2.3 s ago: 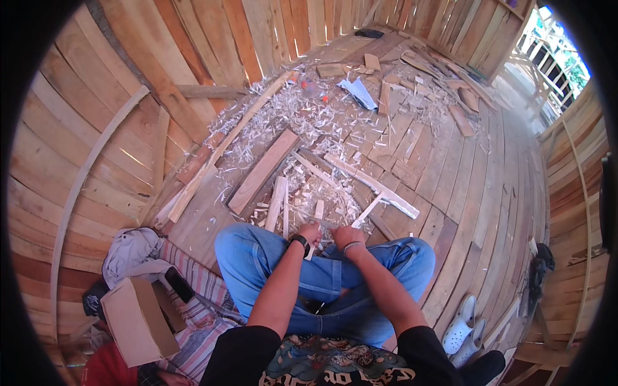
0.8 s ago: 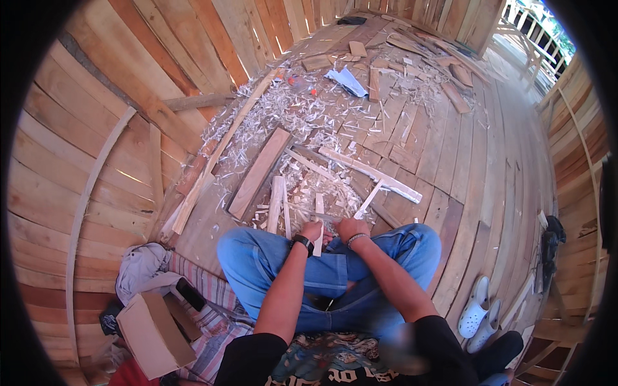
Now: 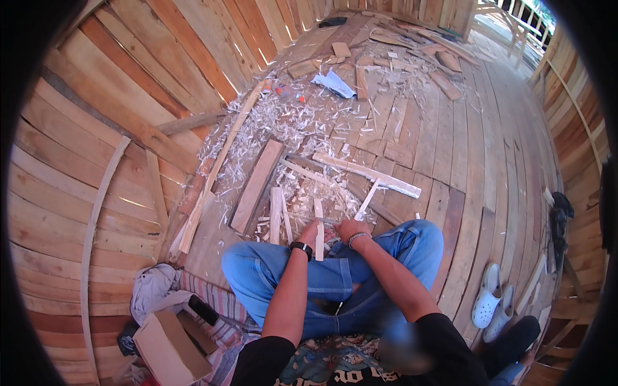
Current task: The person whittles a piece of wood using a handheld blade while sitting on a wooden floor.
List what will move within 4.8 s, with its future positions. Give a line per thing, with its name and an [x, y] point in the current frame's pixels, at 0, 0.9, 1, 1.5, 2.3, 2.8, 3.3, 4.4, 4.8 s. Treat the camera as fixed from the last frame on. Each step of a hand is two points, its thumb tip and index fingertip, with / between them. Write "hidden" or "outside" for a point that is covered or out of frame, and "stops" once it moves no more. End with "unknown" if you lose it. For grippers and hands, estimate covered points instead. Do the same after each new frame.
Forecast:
short flat pale wood strip: [320, 229] [317, 230] [317, 230] [318, 231] [308, 229] [284, 215] stops
small dark-handled knife: [330, 223] [328, 221] [328, 221] [325, 222] [329, 222] [316, 222] [308, 222] [305, 224] [303, 224]
left hand: [317, 218]/[325, 224] [320, 219]/[324, 227] [320, 219]/[324, 227] [320, 220]/[324, 229] [305, 221]/[309, 223] [277, 210]/[279, 211] [275, 212]/[282, 224] stops
right hand: [335, 225]/[345, 230] [332, 224]/[344, 229] [332, 224]/[343, 229] [329, 224]/[340, 229] [329, 225]/[339, 227] [315, 228]/[320, 229] [309, 227]/[314, 231] [307, 230]/[311, 237] [304, 231]/[309, 237]

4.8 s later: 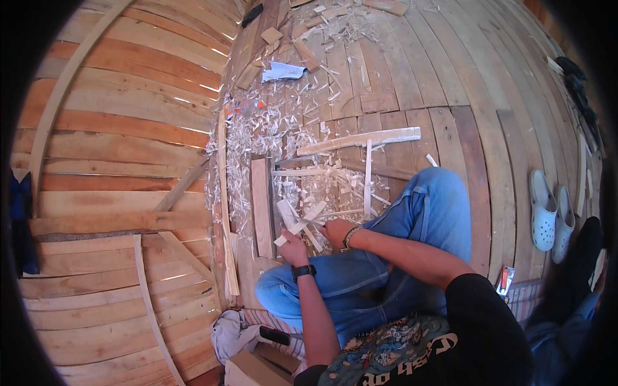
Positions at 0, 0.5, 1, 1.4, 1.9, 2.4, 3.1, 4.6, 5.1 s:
small dark-handled knife: [318, 224] [318, 224] [324, 217] [322, 223] [332, 217] [331, 215] [332, 214] [329, 220] [332, 215]
left hand: [283, 228]/[297, 236] [284, 228]/[297, 237] [284, 228]/[299, 236] [287, 225]/[299, 232] [295, 223]/[301, 228] stops
right hand: [321, 231]/[331, 233] [320, 232]/[330, 232] [328, 223]/[337, 223] [325, 228]/[335, 226] [331, 222]/[343, 219] [329, 220]/[340, 217] [331, 221]/[342, 217] [332, 224]/[340, 220] [337, 227]/[345, 222]

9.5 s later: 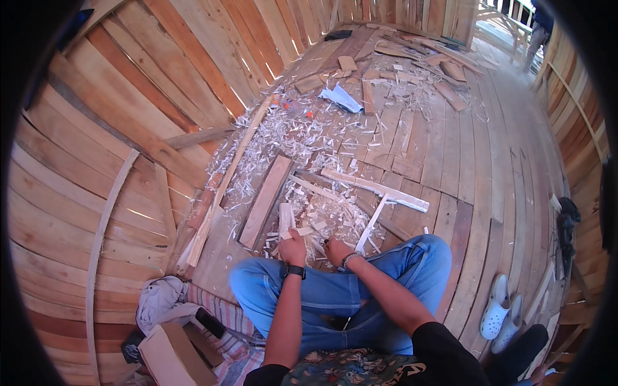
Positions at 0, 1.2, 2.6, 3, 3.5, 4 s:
small dark-handled knife: [324, 239] [324, 240] [323, 237] [330, 236] [331, 236] [337, 237]
right hand: [325, 246]/[330, 246] [326, 248]/[331, 246] [323, 248]/[329, 245] [328, 248]/[332, 245] [331, 245]/[336, 244] [332, 245]/[340, 238]

